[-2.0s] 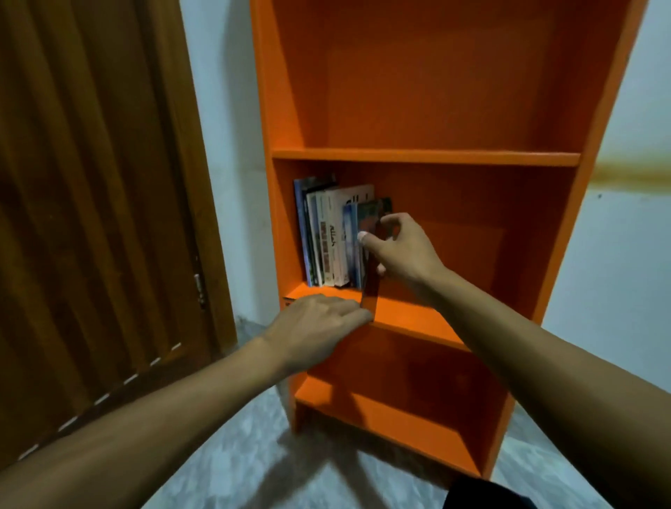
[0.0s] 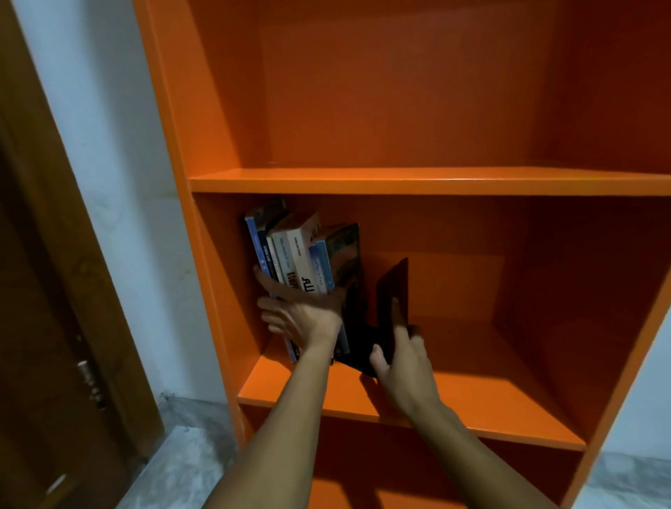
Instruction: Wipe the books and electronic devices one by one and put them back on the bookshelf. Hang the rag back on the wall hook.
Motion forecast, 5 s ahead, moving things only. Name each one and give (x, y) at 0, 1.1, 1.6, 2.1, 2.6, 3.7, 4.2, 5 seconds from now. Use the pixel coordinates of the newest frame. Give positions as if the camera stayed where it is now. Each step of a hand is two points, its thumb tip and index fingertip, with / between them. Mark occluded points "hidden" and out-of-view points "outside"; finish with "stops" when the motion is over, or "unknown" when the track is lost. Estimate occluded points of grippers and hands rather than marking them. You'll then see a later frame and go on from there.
dark metal bookend: (391, 306) (333, 292) (340, 292) (340, 292) hidden hidden hidden hidden
row of upright books: (306, 275) (284, 275) (284, 333) (284, 333) (284, 333) (284, 333) (284, 333) hidden
left hand: (349, 280)/(258, 273) (308, 325)/(291, 267) (269, 384)/(285, 363) outside outside (576, 9)/(540, 28) unknown
right hand: (377, 342)/(406, 295) (325, 319)/(320, 313) (298, 431)/(288, 425) outside outside unknown

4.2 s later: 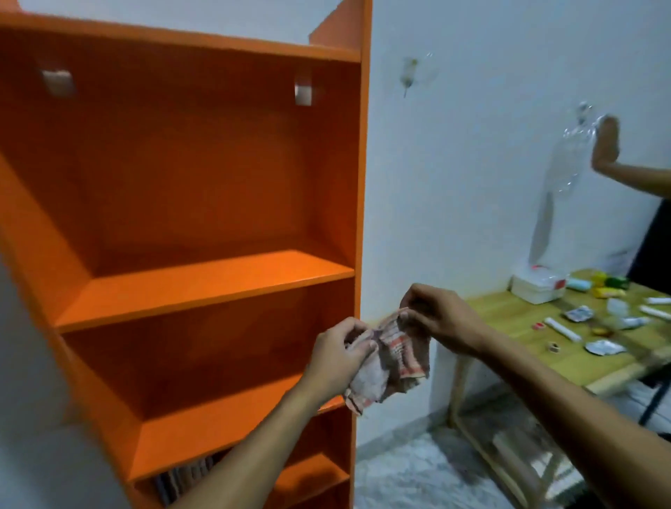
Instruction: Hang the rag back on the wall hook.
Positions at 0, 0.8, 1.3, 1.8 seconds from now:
white rag with red stripes: (388, 362) (458, 129) (437, 84) (436, 102)
left hand: (373, 345)/(372, 339) (420, 126)/(431, 121) (386, 77)/(398, 69) (391, 104)/(394, 97)
right hand: (402, 314)/(405, 315) (452, 120)/(449, 117) (431, 82)/(419, 72) (421, 102)/(413, 92)

